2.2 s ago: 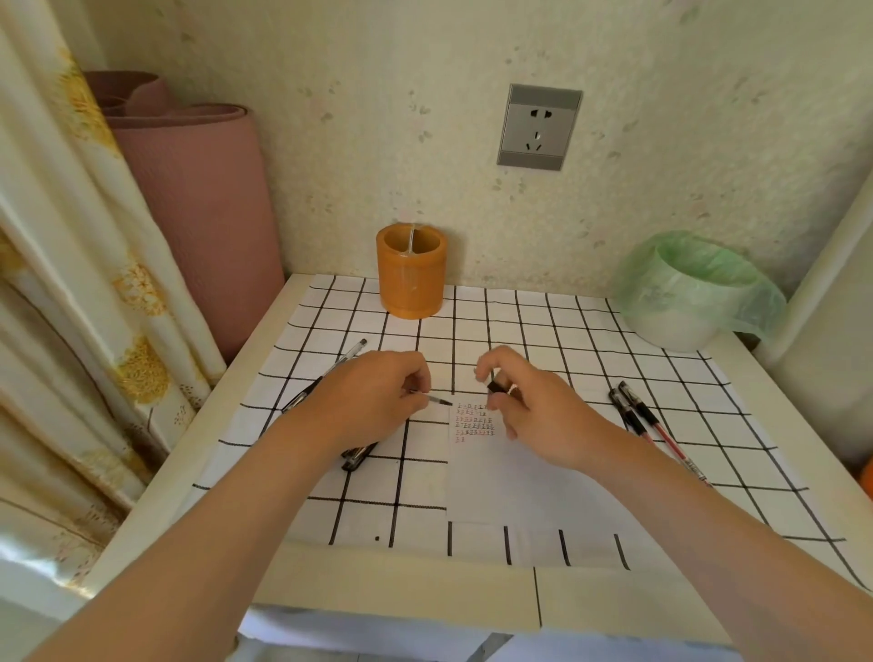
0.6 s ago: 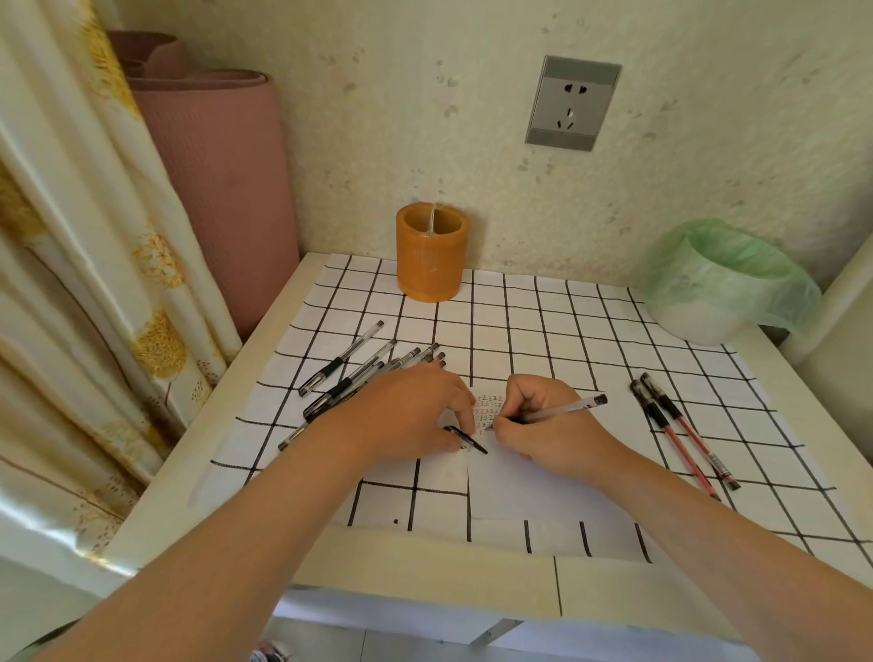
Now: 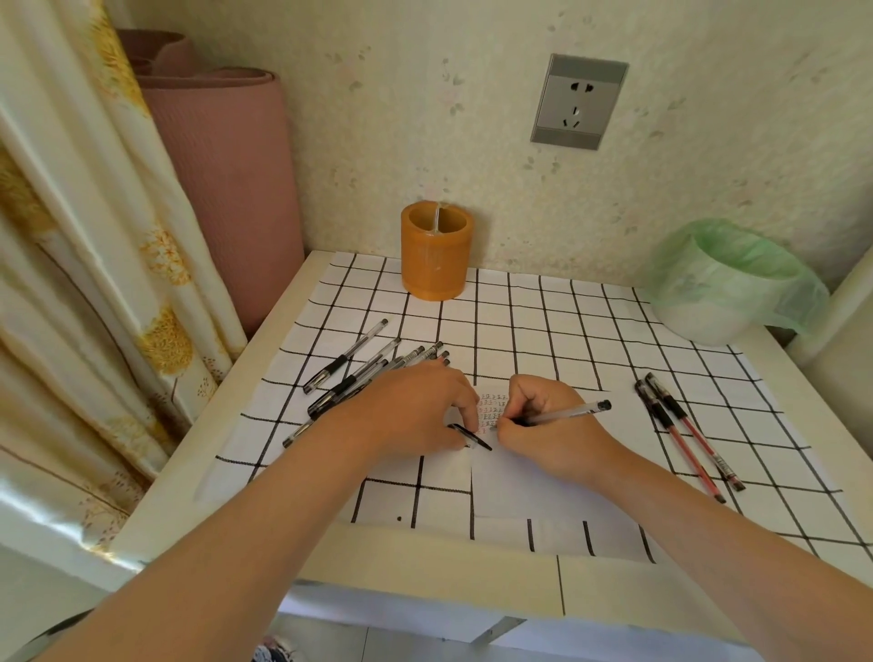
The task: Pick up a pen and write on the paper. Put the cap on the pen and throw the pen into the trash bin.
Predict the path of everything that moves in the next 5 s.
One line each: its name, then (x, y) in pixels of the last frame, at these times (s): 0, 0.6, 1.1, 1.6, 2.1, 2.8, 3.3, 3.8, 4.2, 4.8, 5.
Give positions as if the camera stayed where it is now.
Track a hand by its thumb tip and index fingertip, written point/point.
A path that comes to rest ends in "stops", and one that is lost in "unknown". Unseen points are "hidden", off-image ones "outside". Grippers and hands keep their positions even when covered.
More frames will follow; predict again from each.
clear pen with black grip: (557, 415) (557, 415) (561, 396) (551, 387) (523, 390) (535, 417) (620, 357) (786, 206) (710, 237) (720, 251) (720, 251)
clear pen cap with black clip: (471, 435) (471, 435) (479, 432) (462, 382) (469, 384) (524, 421) (600, 342) (778, 181) (708, 215) (721, 233) (721, 233)
left hand: (468, 435)/(478, 429) (469, 439)/(476, 428) (469, 424)/(476, 425) (455, 364)/(464, 369) (460, 367)/(465, 374) (537, 409)/(525, 426) (592, 321)/(593, 351) (608, 393)/(594, 355) (609, 381)/(591, 353) (501, 354)/(491, 337) (439, 374)/(421, 363)
right hand: (501, 427)/(516, 427) (501, 431)/(514, 431) (507, 394)/(508, 392) (549, 359)/(532, 336) (507, 394)/(492, 384) (506, 419)/(562, 433) (620, 360)/(617, 363) (779, 202)/(766, 196) (750, 249)/(741, 219) (528, 296)/(516, 300) (457, 342)/(439, 339)

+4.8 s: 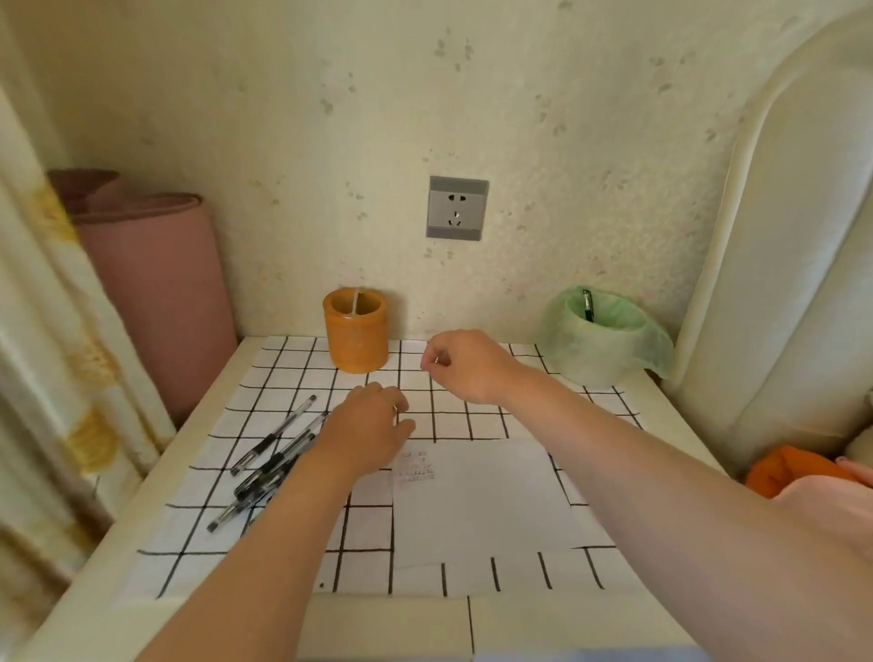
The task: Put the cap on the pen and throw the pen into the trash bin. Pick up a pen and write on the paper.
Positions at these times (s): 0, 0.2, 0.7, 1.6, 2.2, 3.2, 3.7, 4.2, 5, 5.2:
red pen with black grip: (337, 474) (341, 476) (349, 480) (423, 432) (419, 434) (474, 432) (484, 446) (477, 463) (477, 467) (477, 470)
clear pen cap with black clip: (305, 505) (302, 506) (296, 508) (386, 432) (398, 427) (385, 488) (384, 489) (382, 496) stops
left hand: (415, 417)/(408, 401) (360, 441)/(344, 432) (319, 504)/(309, 475) (392, 415)/(383, 450) (407, 431)/(407, 431) (388, 490)/(399, 471) (398, 497)/(398, 484) (404, 501)/(404, 473) (401, 511)/(405, 472) (400, 510)/(405, 472)
right hand: (432, 363)/(423, 368) (374, 410)/(358, 409) (335, 489)/(326, 479) (386, 439)/(392, 422) (408, 434)/(421, 446) (427, 437)/(411, 447) (430, 461)/(432, 465) (422, 480)/(430, 478) stops

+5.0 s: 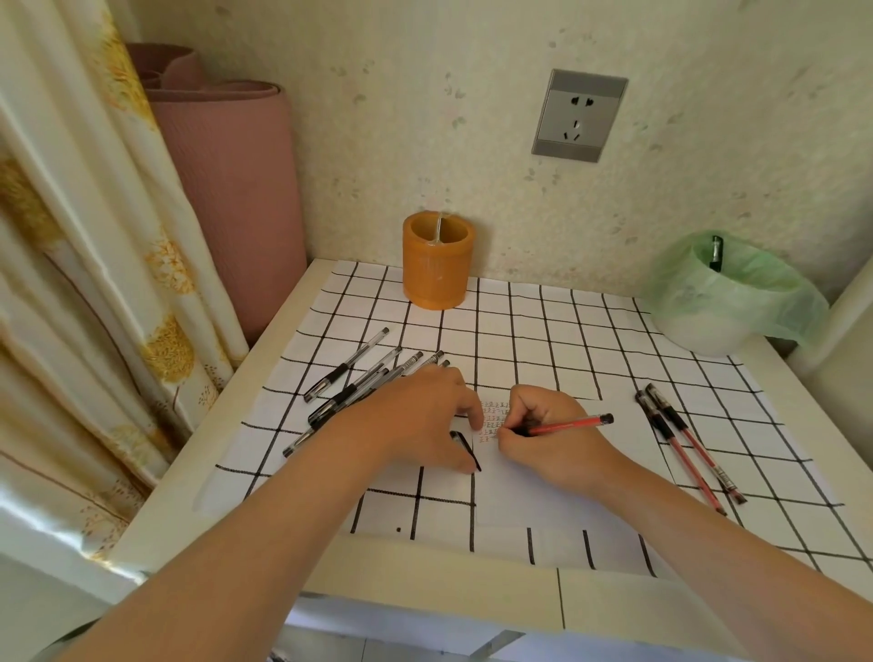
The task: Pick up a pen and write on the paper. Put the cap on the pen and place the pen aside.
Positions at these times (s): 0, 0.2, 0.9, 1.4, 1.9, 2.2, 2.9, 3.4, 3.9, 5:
red pen with black grip: (557, 426) (557, 430) (558, 427) (571, 414) (572, 370) (563, 395) (539, 412) (523, 405) (518, 431) (720, 437)
clear pen cap with black clip: (467, 449) (467, 449) (467, 450) (467, 450) (484, 431) (477, 406) (476, 410) (492, 406) (497, 435) (684, 398)
left hand: (481, 464)/(486, 423) (481, 464)/(485, 423) (481, 462)/(485, 422) (478, 471)/(486, 424) (458, 418)/(468, 418) (454, 397)/(463, 396) (457, 392)/(466, 397) (478, 399)/(484, 409) (494, 418)/(484, 440) (593, 466)/(592, 417)
right hand: (504, 437)/(516, 437) (504, 439)/(514, 439) (505, 441)/(515, 442) (508, 425)/(523, 426) (550, 367)/(532, 340) (554, 356)/(528, 340) (509, 413)/(498, 409) (504, 410)/(488, 411) (469, 430)/(516, 447) (697, 409)/(698, 428)

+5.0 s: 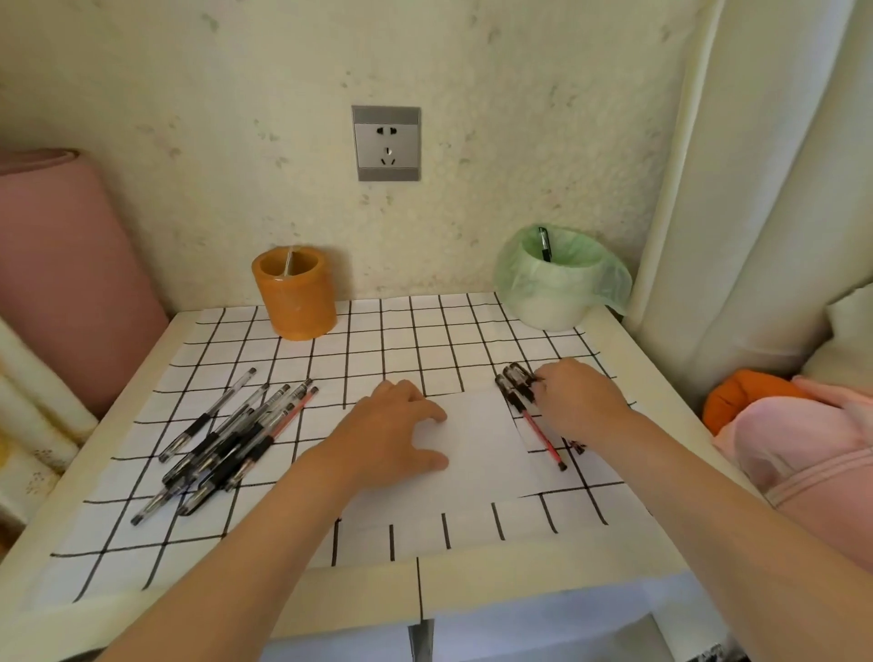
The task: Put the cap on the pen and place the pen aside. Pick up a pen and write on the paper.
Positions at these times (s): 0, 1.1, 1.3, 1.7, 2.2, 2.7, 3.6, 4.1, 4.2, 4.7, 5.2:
red pen with black grip: (276, 433) hidden hidden (265, 446) (292, 415) (352, 391) (380, 402) (394, 383) (402, 379) (414, 415) (412, 419)
clear pen cap with black clip: (240, 475) hidden hidden hidden (259, 429) (320, 395) (327, 404) (334, 460) stops
left hand: (450, 455)/(449, 410) (332, 414)/(330, 395) (283, 439)/(276, 421) (258, 464)/(256, 446) (286, 443)/(280, 436) (321, 396)/(324, 393) (324, 404)/(327, 402) (332, 456)/(341, 442) (333, 457)/(344, 440) (336, 462)/(347, 438) (337, 466)/(347, 440)
right hand: (539, 381)/(545, 397) (341, 415)/(330, 392) (309, 432)/(274, 419) (282, 449)/(269, 430) (304, 414)/(298, 405) (344, 397)/(346, 397) (383, 389)/(360, 377) (363, 395)/(350, 386) (371, 390)/(352, 394) (376, 438)/(382, 435) (370, 440)/(382, 438)

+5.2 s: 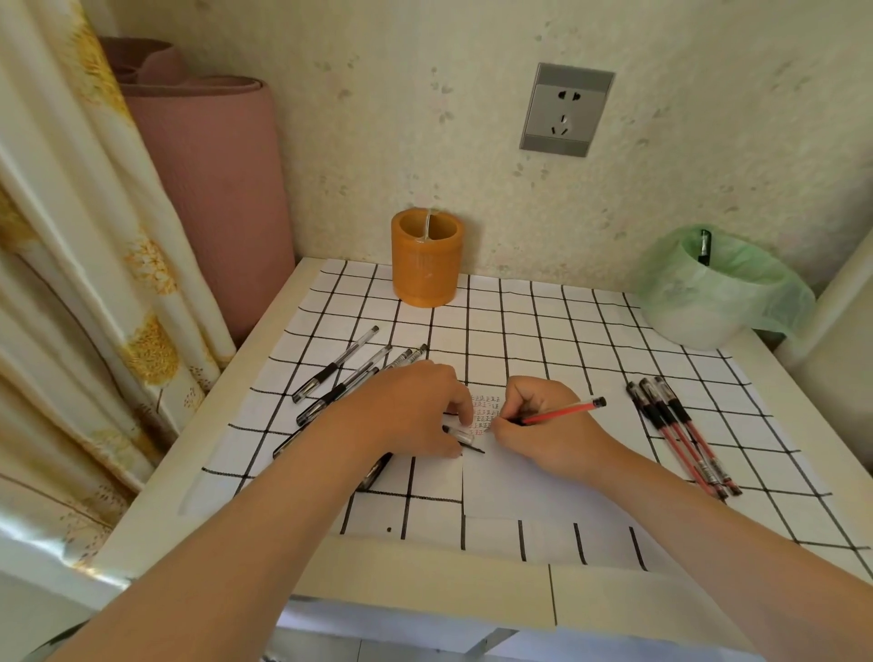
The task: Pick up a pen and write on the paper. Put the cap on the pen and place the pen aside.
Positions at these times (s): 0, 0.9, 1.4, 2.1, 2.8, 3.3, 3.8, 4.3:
red pen with black grip: (551, 415) (552, 417) (553, 419) (561, 385) (526, 391) (512, 395) (527, 406) (545, 383)
clear pen cap with black clip: (464, 441) (463, 441) (463, 441) (465, 442) (450, 393) (456, 393) (503, 411) (507, 368)
left hand: (464, 446)/(473, 421) (463, 445)/(471, 419) (463, 445)/(472, 419) (460, 435)/(464, 427) (440, 394)/(448, 384) (457, 398)/(462, 388) (494, 395)/(493, 410) (496, 342)/(492, 345)
right hand: (495, 426)/(511, 427) (500, 431)/(515, 430) (498, 432)/(510, 431) (521, 383)/(504, 365) (499, 395)/(489, 384) (490, 401)/(476, 393) (469, 411)/(536, 421) (516, 389)/(501, 366)

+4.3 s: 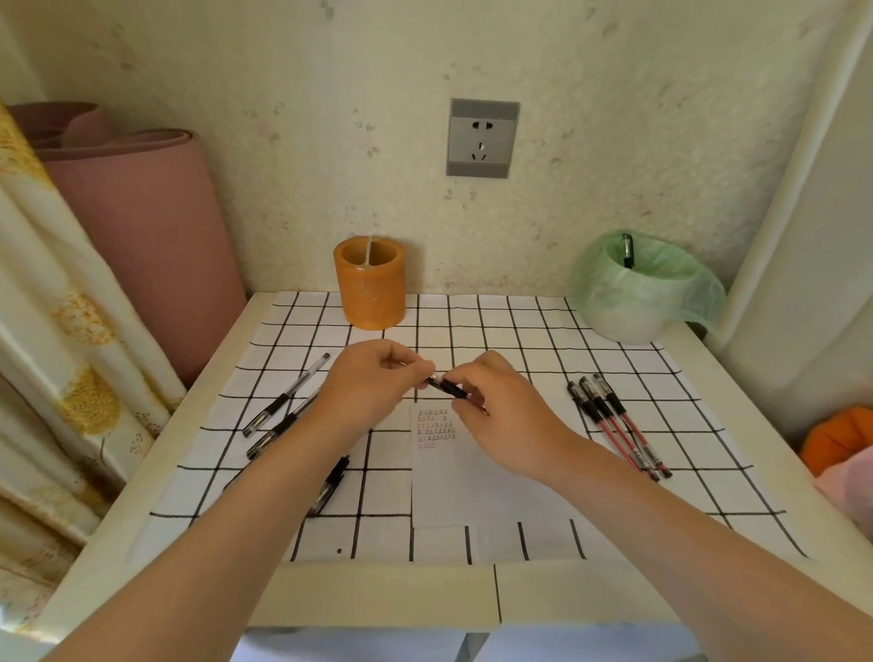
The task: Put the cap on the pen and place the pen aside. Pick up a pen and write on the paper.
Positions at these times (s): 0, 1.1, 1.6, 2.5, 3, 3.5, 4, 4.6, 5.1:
red pen with black grip: (461, 393) (612, 408) (608, 413) (600, 424) stops
clear pen cap with black clip: (436, 382) (593, 383) (592, 386) stops
clear pen with black grip: (337, 472) (337, 472) (337, 472) (336, 464) (389, 391) (450, 392) (452, 393) (466, 406) (499, 399)
clear pen cap with black clip: (321, 501) (321, 501) hidden hidden (347, 396) (410, 391) (423, 390) (403, 438) (408, 441)
left hand: (431, 358)/(428, 362) (523, 471)/(527, 414) (509, 438)/(510, 395) (336, 485)/(334, 456) (366, 397)/(362, 390) (420, 390)/(419, 384) (431, 394)/(431, 391) (400, 438)/(406, 434) (414, 457)/(419, 425)
right hand: (456, 400)/(441, 380) (591, 404)/(601, 373) (544, 375)/(539, 355) (351, 451)/(340, 445) (392, 388)/(387, 384) (425, 395)/(425, 389) (434, 392)/(441, 399) (462, 404)/(433, 374) (451, 418)/(452, 416)

